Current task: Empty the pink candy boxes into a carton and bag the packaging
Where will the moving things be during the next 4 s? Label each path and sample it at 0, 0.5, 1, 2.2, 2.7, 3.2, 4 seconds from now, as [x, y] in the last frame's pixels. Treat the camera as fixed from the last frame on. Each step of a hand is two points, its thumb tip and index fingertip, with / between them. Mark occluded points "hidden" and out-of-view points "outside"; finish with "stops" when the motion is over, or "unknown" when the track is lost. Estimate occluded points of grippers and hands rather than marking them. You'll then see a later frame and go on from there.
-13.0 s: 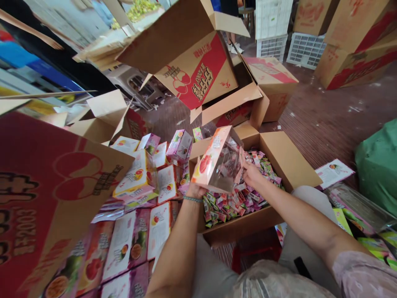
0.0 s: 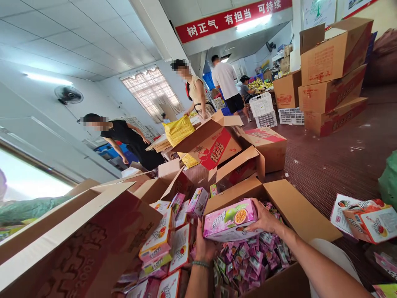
pink passion fruit candy box: [230, 220] [235, 213] [223, 217] [149, 221] [194, 210] [171, 216] [171, 211]
left hand: [202, 221]/[215, 220] [209, 222]/[217, 218] [201, 226]/[212, 222] [169, 242]/[188, 226] [166, 246]/[183, 231] [150, 254]/[166, 235] [155, 243]/[166, 226]
right hand: [248, 229]/[247, 200] [245, 215]/[248, 191] [255, 193]/[251, 187] [215, 282]/[216, 258] unknown

